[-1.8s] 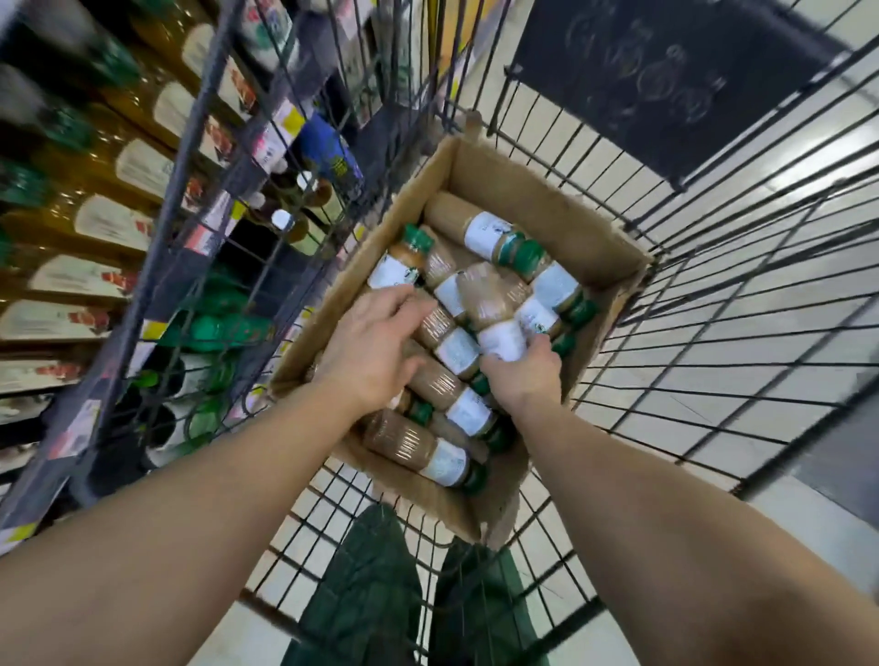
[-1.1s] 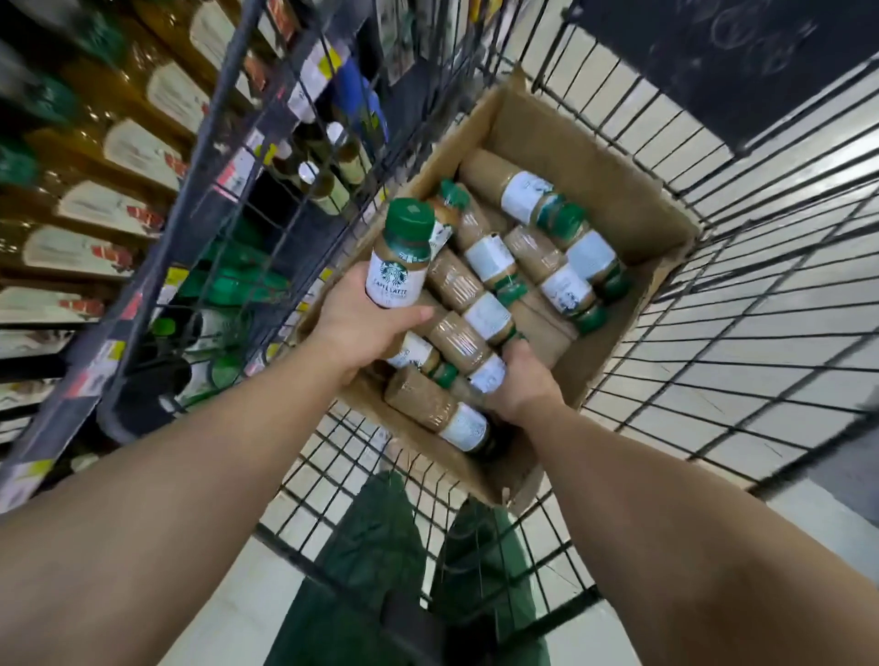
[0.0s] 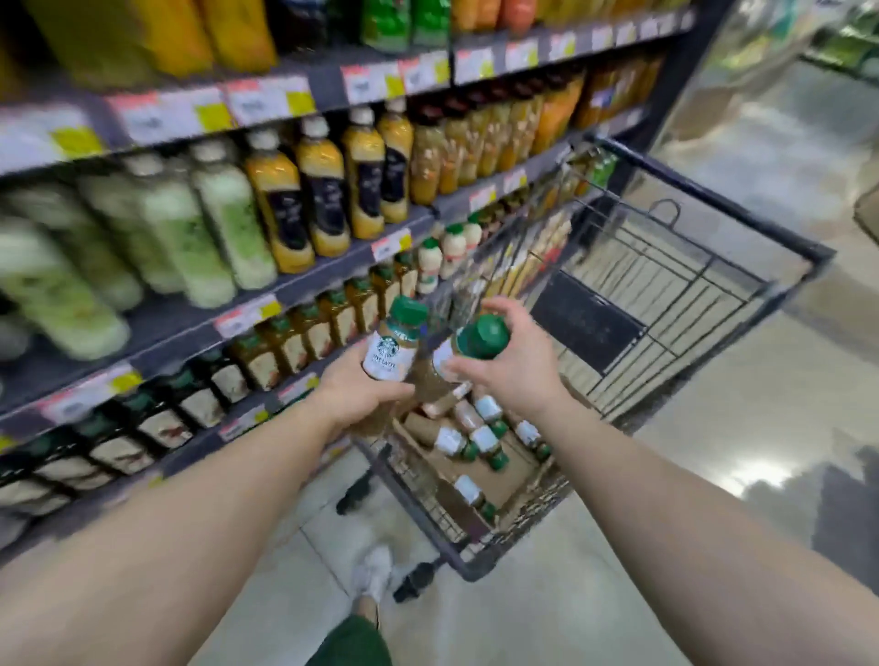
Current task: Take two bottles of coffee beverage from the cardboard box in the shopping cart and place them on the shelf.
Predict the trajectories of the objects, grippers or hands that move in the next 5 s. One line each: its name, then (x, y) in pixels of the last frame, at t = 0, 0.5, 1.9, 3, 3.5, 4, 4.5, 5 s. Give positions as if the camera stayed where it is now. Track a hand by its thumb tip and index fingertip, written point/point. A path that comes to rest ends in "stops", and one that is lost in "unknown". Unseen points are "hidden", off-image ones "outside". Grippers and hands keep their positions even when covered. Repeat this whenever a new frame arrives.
green-capped Starbucks latte bottle: (389, 360) outside hidden hidden hidden hidden hidden hidden
green-capped Starbucks latte bottle: (460, 356) outside hidden hidden hidden hidden hidden hidden
left hand: (420, 386)/(396, 359) outside unknown
right hand: (445, 357)/(479, 301) outside unknown

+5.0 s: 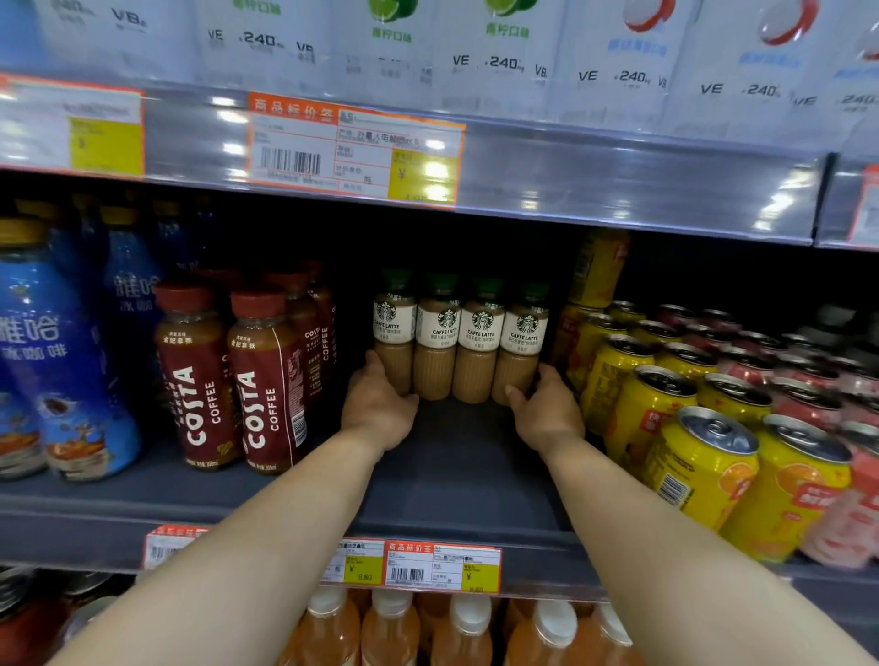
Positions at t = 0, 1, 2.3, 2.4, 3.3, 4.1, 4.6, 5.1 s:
left hand: (421, 396)/(379, 355) outside outside outside outside outside outside outside
right hand: (509, 383)/(533, 365) outside outside outside outside outside outside outside

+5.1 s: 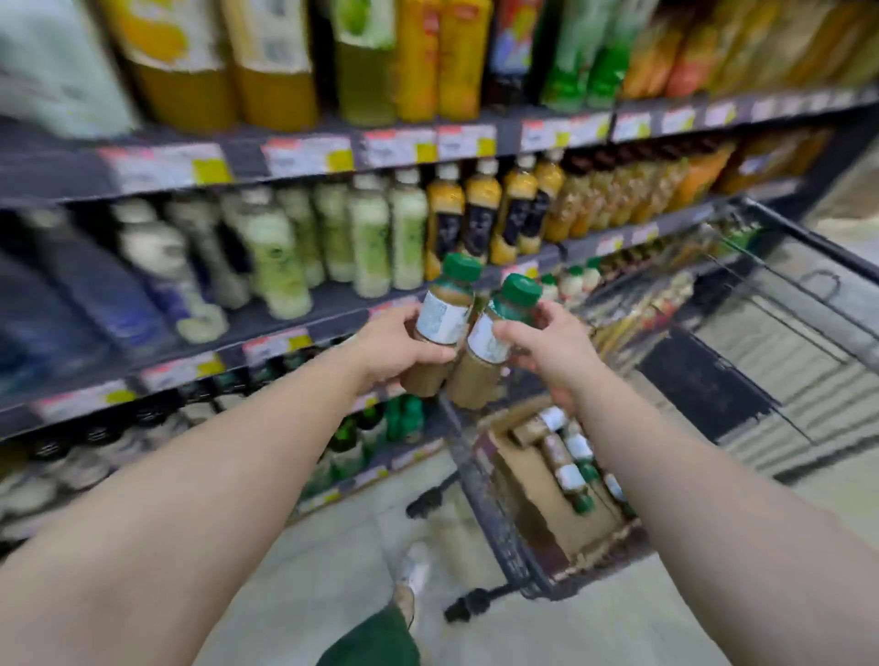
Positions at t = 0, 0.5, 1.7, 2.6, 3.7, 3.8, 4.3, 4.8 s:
green-capped Starbucks latte bottle: (441, 324) outside hidden outside outside hidden hidden hidden
green-capped Starbucks latte bottle: (490, 342) outside outside outside outside outside outside hidden
left hand: (452, 361)/(440, 328) outside unknown
right hand: (489, 331)/(500, 312) outside unknown

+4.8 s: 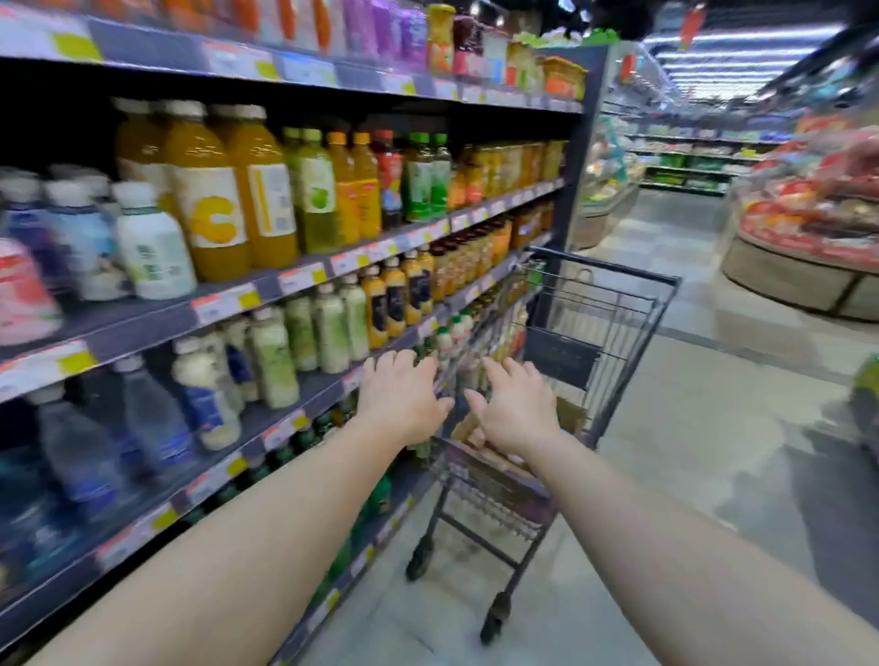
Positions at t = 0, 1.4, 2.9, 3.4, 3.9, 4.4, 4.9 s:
green-capped Starbucks latte bottle: hidden (515, 431) (497, 422) (507, 382) (434, 370) outside hidden
green-capped Starbucks latte bottle: hidden (516, 422) (520, 415) (536, 384) (471, 365) outside outside
left hand: (457, 394)/(432, 362) (500, 429)/(488, 420) (504, 438)/(486, 434) (512, 398)/(502, 392) (462, 376)/(432, 376) outside unknown
right hand: (466, 384)/(486, 354) (521, 444)/(532, 442) (526, 429)/(535, 434) (536, 374)/(544, 376) (463, 331)/(465, 335) outside unknown

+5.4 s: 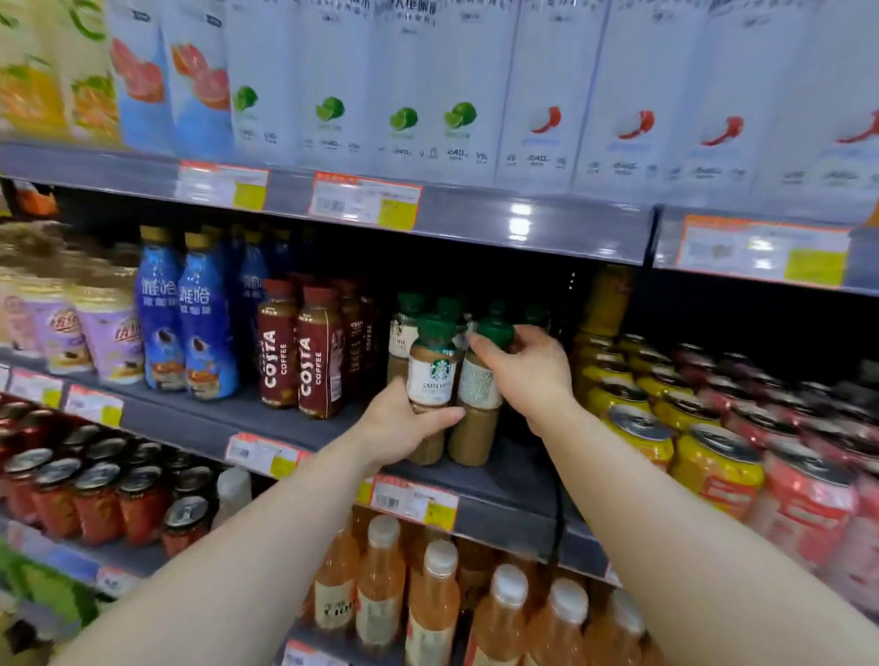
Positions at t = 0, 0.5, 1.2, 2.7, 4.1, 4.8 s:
green-capped Starbucks latte bottle: (431, 387) (438, 381) (476, 369) stops
green-capped Starbucks latte bottle: (479, 393) (499, 392) (522, 381) (528, 375) (508, 362) (508, 362)
left hand: (464, 413)/(453, 383) (440, 427)/(424, 382) (469, 404)/(446, 391) (410, 388)/(378, 355) outside unknown
right hand: (472, 333)/(487, 331) (464, 432)/(499, 390) (478, 405)/(521, 389) (487, 399)/(532, 388) outside unknown

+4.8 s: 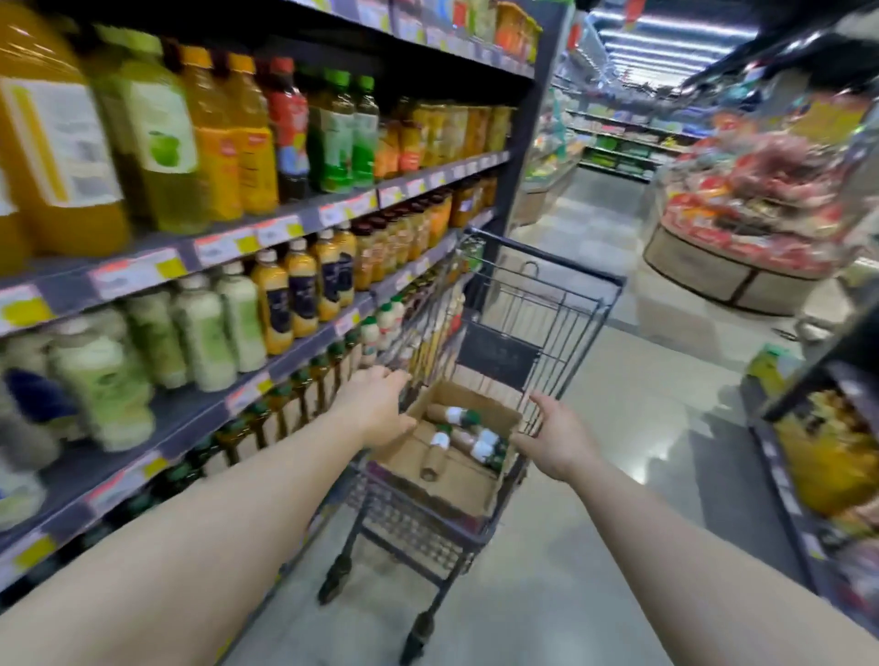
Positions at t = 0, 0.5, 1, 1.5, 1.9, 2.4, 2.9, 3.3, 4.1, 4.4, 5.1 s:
green-capped Starbucks latte bottle: (435, 452) (435, 452) (435, 452) (436, 445) (428, 427) (413, 404) (126, 548) hidden hidden hidden hidden
green-capped Starbucks latte bottle: (450, 415) (450, 415) (450, 415) (458, 415) (465, 413) (444, 393) (208, 497) hidden hidden hidden hidden
left hand: (421, 416)/(407, 371) (449, 404)/(432, 386) (449, 426)/(426, 428) (453, 448)/(442, 448) (440, 430)/(433, 430) (436, 409)/(430, 397) (187, 554)/(156, 524) unknown
right hand: (504, 433)/(528, 395) (501, 397)/(510, 381) (469, 405)/(481, 405) (464, 415)/(474, 417) (460, 398)/(469, 400) (438, 367)/(439, 363) (172, 446)/(166, 444) unknown

